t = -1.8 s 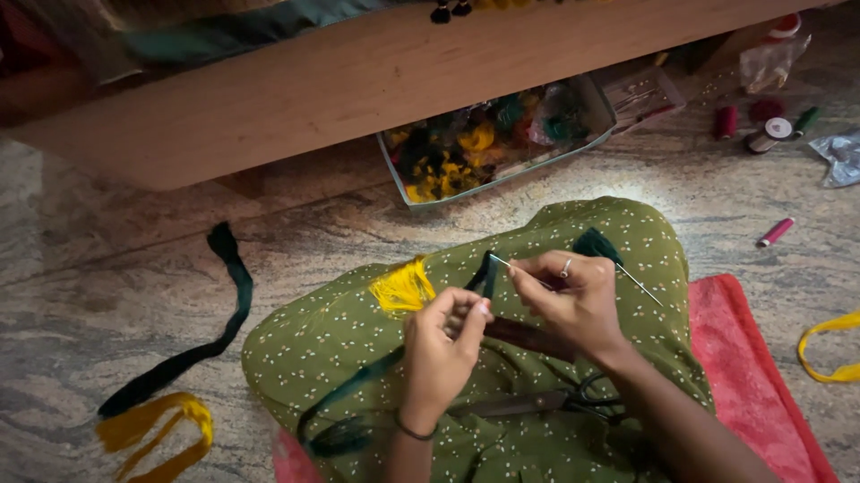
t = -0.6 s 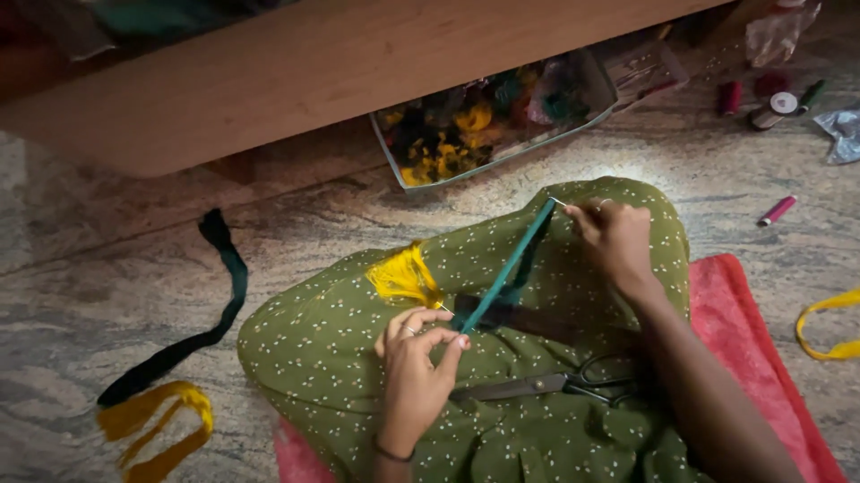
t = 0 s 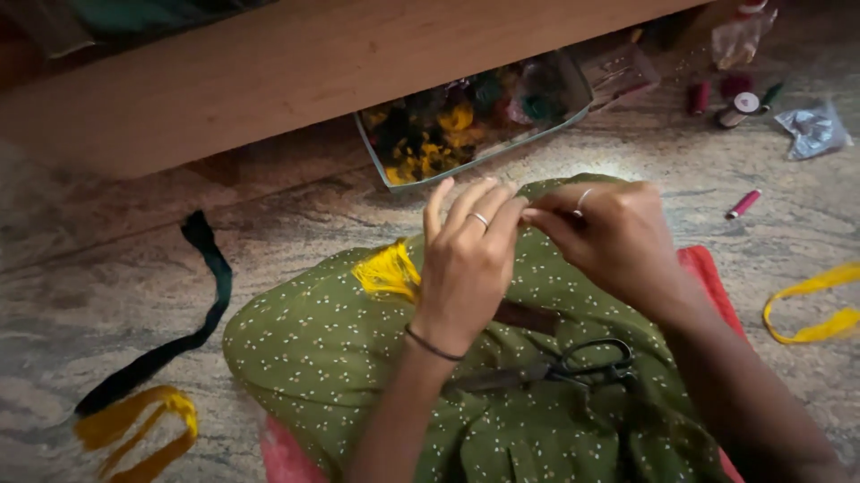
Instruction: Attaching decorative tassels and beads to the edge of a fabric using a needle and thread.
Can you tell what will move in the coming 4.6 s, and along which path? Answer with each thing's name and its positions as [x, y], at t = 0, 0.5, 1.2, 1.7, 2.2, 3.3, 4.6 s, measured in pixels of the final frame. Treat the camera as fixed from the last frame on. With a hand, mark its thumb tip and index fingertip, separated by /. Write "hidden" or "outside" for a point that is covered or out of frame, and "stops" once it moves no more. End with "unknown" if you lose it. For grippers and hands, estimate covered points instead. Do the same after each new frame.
long dark green thread bundle with needle: [442, 260] [363, 256] [346, 275] [679, 162] [631, 278] [604, 291] [578, 277]
short dark green thread tuft with needle: hidden [573, 219] [374, 366] stops
dark brown comb: [524, 317] [524, 317] [494, 316] [790, 224] [771, 218] [758, 232] hidden
left hand: [513, 219]/[520, 197] [282, 232]/[282, 211] [328, 194]/[338, 182] [656, 153]/[675, 153] [561, 302]/[569, 306] [523, 327]/[531, 328] [497, 304]/[500, 297]
right hand: [532, 214]/[538, 210] [600, 246]/[611, 249] [521, 320]/[522, 289] [741, 259]/[747, 241] [730, 249]/[722, 246] [731, 255]/[729, 266] [649, 345]/[642, 338]

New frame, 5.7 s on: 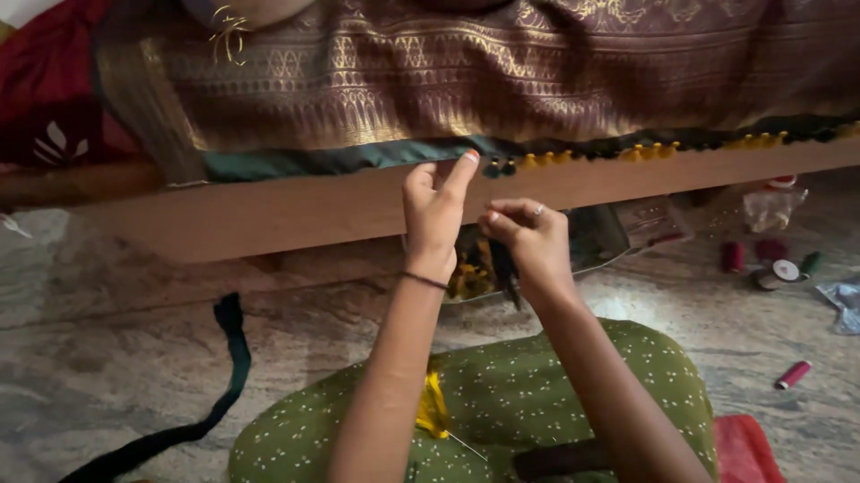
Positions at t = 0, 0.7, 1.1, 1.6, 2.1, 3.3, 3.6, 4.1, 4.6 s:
long dark green thread bundle with needle: [503, 262] [480, 252] [480, 255] [472, 248] [481, 255] [486, 253] [486, 251] [468, 253] [465, 189]
left hand: [470, 159]/[469, 171] [458, 162]/[465, 167] [457, 163]/[464, 170] [459, 160]/[460, 175] [462, 158]/[461, 174] [462, 158]/[470, 172] [463, 160]/[472, 168] [465, 161]/[471, 169] [483, 164]/[473, 139]
right hand: [490, 217]/[488, 210] [474, 196]/[473, 190] [472, 195]/[471, 190] [472, 189]/[467, 182] [477, 195]/[472, 188] [480, 198]/[480, 188] [482, 199]/[481, 190] [497, 194]/[500, 183] [489, 150]/[493, 146]

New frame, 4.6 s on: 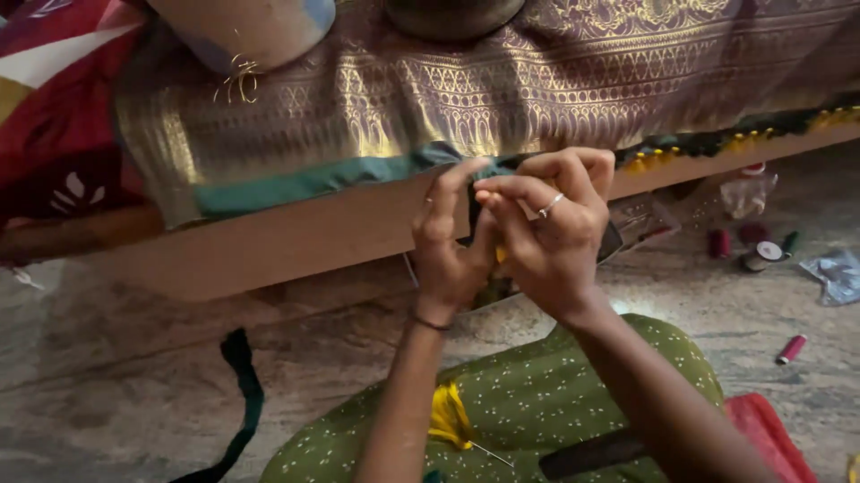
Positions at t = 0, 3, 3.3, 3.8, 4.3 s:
long dark green thread bundle with needle: [474, 217] [575, 160] [501, 281] [492, 259] [489, 258]
left hand: [489, 193]/[477, 172] [498, 192]/[490, 172] [483, 199]/[467, 210] [481, 207]/[465, 213] [487, 188]/[495, 205]
right hand: [493, 181]/[496, 177] outside/[846, 440] [517, 400]/[520, 415] [489, 184]/[483, 206] [490, 219]/[479, 219]

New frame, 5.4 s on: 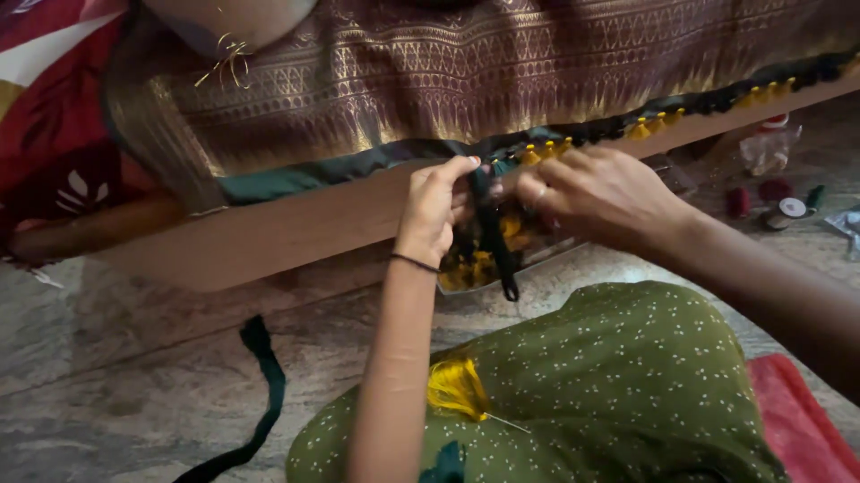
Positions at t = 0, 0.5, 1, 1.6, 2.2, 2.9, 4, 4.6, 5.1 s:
long dark green thread bundle with needle: [493, 233] [489, 204] [490, 217] [497, 228] [486, 208] [487, 217] [490, 210] [491, 214] [489, 231]
dark brown comb: [517, 188] [541, 196] [573, 190] [601, 221] [599, 239] [580, 434] stops
left hand: [470, 161]/[480, 168] [471, 162]/[476, 179] [485, 166]/[474, 189] [484, 166]/[484, 193] [475, 164]/[489, 181] [485, 184]/[489, 181] [486, 189]/[480, 181] [487, 166]/[498, 170] [493, 178]/[495, 182]
right hand: [543, 200]/[528, 173] [549, 220]/[555, 211] [543, 167]/[542, 182] [534, 191]/[532, 199] [531, 219]/[520, 217] [486, 163]/[490, 185] [479, 167]/[476, 189] [492, 186]/[475, 188] [544, 158]/[543, 149]

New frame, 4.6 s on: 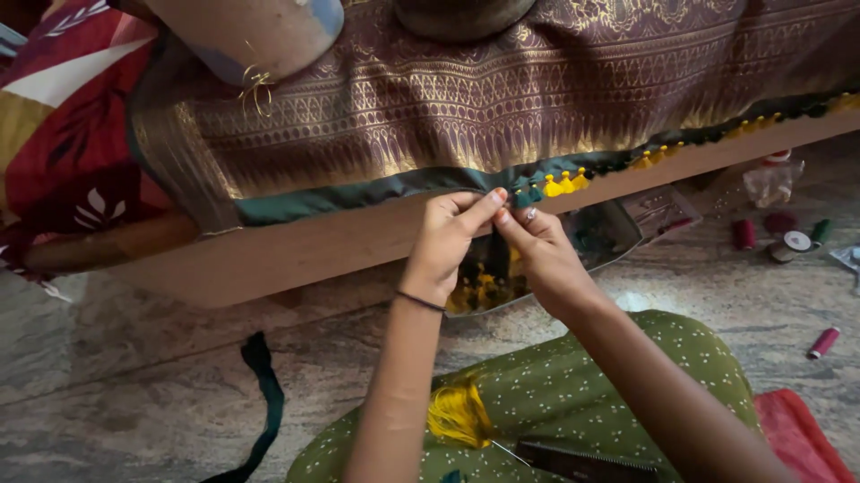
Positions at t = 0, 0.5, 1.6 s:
long dark green thread bundle with needle: [500, 244] [497, 261] [491, 208]
left hand: [498, 198]/[508, 203] [503, 210]/[505, 214] [495, 210]/[497, 218]
right hand: [502, 217]/[484, 219] [554, 195]/[554, 187] [274, 115]/[276, 108]

